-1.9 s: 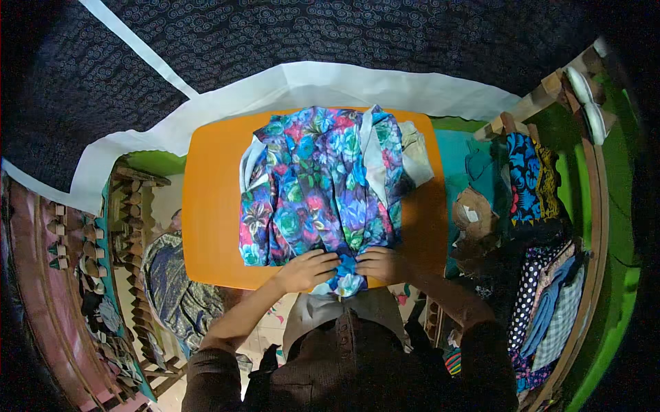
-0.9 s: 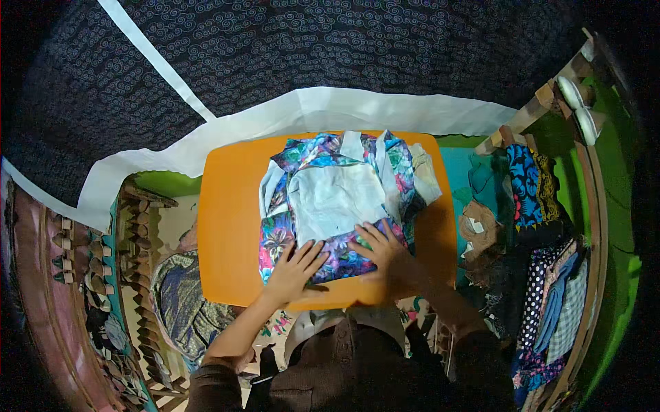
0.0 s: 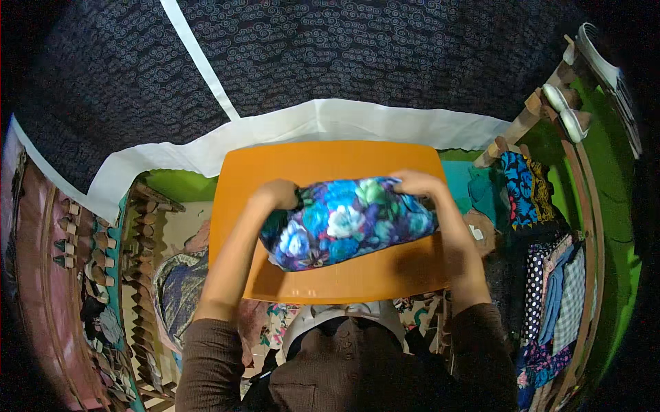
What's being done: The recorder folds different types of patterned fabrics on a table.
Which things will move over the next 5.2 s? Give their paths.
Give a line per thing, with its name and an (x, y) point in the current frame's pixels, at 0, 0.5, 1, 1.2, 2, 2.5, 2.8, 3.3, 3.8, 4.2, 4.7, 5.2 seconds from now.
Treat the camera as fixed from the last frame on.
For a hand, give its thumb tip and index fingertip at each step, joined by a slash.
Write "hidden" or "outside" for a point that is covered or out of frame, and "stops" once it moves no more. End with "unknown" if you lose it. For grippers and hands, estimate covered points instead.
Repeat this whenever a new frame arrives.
blue and purple floral fabric: (349, 221) (342, 222) (340, 219) (342, 224) (338, 231) (332, 238) (331, 239) (328, 251) (335, 249) (339, 247) (323, 244) (368, 245)
left hand: (296, 205)/(295, 198) (325, 231)/(319, 210) (377, 256)/(372, 222) (389, 248)/(393, 230) (389, 268)/(394, 251) (333, 262)/(324, 244) (377, 285)/(376, 266) (374, 290)/(370, 277) (291, 216)/(275, 203) (307, 223)/(312, 231) (287, 241)/(279, 229) (316, 252)/(310, 245)
right hand: (394, 189)/(386, 183) (369, 219)/(368, 202) (403, 214)/(413, 195) (401, 240)/(417, 222) (391, 228)/(389, 228) (381, 251)/(378, 247) (366, 226)/(361, 206) (348, 238)/(342, 228) (400, 251)/(413, 240) (383, 258)/(381, 253) (405, 268)/(404, 266) (396, 266)/(397, 261)

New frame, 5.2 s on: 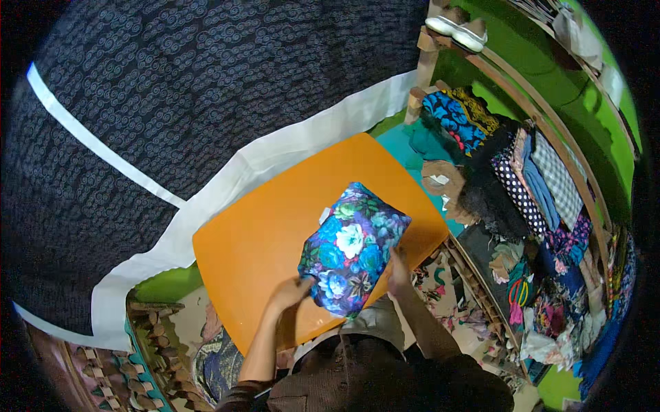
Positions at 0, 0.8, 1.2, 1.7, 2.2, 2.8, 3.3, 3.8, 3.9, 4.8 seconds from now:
blue and purple floral fabric: (351, 247) (375, 227) (448, 118) (451, 124) (463, 115) (456, 118) (461, 111) (457, 118) stops
gold and purple brocade fabric: (219, 369) (219, 369) (219, 369) (219, 369) (219, 369) (219, 369) (219, 369) (219, 369) (219, 369) outside
left hand: (311, 280)/(303, 276) (356, 226)/(354, 221) (431, 115)/(418, 103) (444, 113)/(431, 99) (455, 100)/(444, 85) (455, 119)/(454, 109) (433, 135)/(430, 119) (328, 314)/(310, 305) (325, 354)/(306, 349) (277, 409)/(262, 410)
right hand: (387, 249)/(385, 245) (384, 241)/(392, 227) (466, 138)/(467, 129) (468, 128)/(483, 130) (483, 119)/(497, 116) (462, 121)/(478, 116) (452, 129)/(465, 119) (345, 292)/(340, 276) (332, 327)/(323, 313) (269, 390)/(250, 388)

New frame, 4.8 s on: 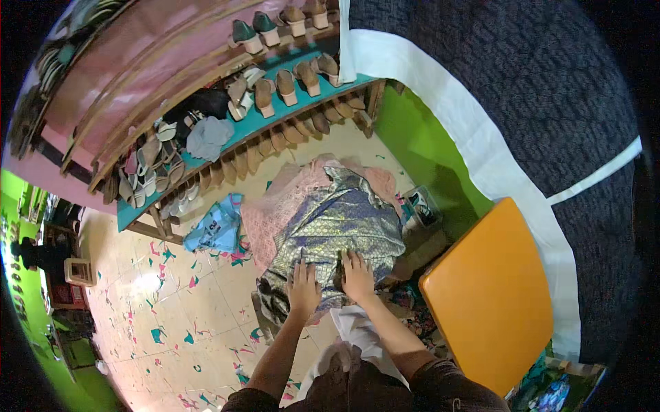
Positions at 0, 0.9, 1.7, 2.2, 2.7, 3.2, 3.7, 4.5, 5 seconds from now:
gold and purple brocade fabric: (335, 237) (343, 242) (299, 348) outside outside outside outside outside outside
left hand: (318, 285)/(312, 265) (315, 265)/(318, 255) (277, 360)/(298, 356) outside outside outside outside outside/(404, 411) outside
right hand: (345, 277)/(346, 254) (369, 265)/(357, 246) (322, 409)/(326, 393) outside outside outside outside outside outside

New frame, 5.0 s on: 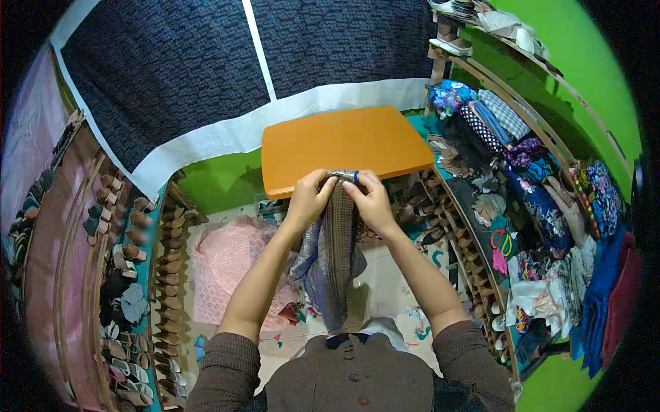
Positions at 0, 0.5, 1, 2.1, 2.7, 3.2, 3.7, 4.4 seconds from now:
gold and purple brocade fabric: (332, 245) (370, 193) (412, 169) (381, 168) (346, 146) (337, 145) (364, 121) (351, 150)
left hand: (335, 178)/(331, 174) (335, 213)/(337, 204) (373, 167)/(358, 150) (281, 176)/(282, 167) (259, 134)/(253, 132) (276, 108)/(272, 107) (299, 114)/(294, 119) (296, 116)/(290, 120)
right hand: (346, 186)/(347, 178) (399, 99)/(393, 97) (406, 102)/(400, 102) (441, 92)/(441, 97) (409, 89)/(408, 90) (382, 123)/(386, 126) (400, 75)/(397, 77) (386, 131)/(389, 127)

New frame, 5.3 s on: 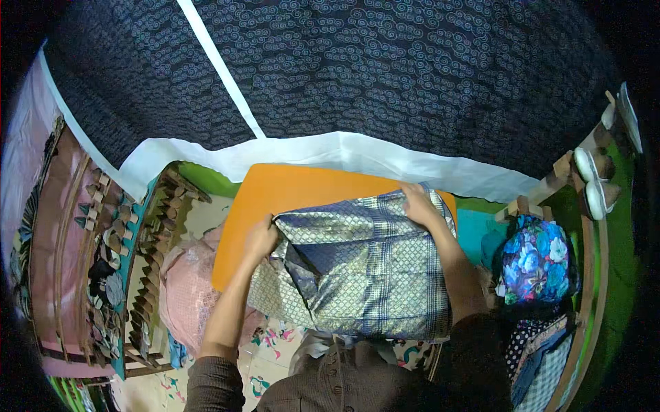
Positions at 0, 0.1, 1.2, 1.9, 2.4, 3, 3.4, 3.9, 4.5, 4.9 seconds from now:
gold and purple brocade fabric: (356, 268) (355, 269) (282, 351) (249, 387) (234, 385) (269, 391) (259, 381) (255, 373) (303, 261) (316, 212)
left hand: (271, 227)/(270, 219) (277, 231)/(273, 223) (177, 289)/(179, 282) (217, 348)/(231, 349) (208, 365)/(200, 341) (239, 339)/(244, 336) (181, 327)/(174, 329) (167, 326)/(146, 326) (227, 152)/(221, 136) (250, 134)/(243, 124)
right hand: (406, 203)/(400, 184) (387, 203)/(378, 185) (460, 342)/(467, 334) (256, 366)/(261, 348) (241, 364)/(230, 349) outside/(262, 391) (377, 375)/(372, 358) (396, 352)/(399, 338) (418, 146)/(418, 127) (363, 121)/(364, 104)

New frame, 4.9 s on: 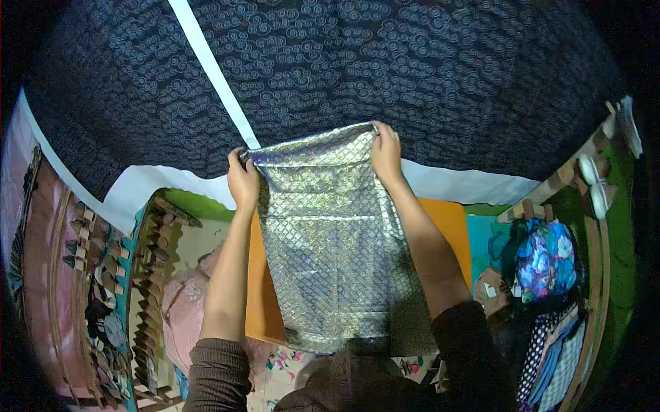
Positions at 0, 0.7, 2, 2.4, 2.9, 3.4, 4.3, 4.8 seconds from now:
gold and purple brocade fabric: (332, 242) (340, 269) (357, 277) (381, 292) (370, 294) (372, 295) (358, 300) (319, 304)
left hand: (249, 162)/(239, 151) (332, 284)/(325, 263) (379, 330)/(388, 311) (376, 330)/(387, 311) (364, 349)/(378, 332) (370, 274)/(393, 256) (348, 266)/(361, 257) (319, 247)/(328, 240)
right hand: (372, 141)/(372, 123) (389, 299)/(402, 284) (441, 336)/(455, 333) (484, 315)/(493, 308) (387, 343)/(406, 333) (387, 345)/(405, 342) (377, 346)/(386, 344) (353, 347)/(360, 338)

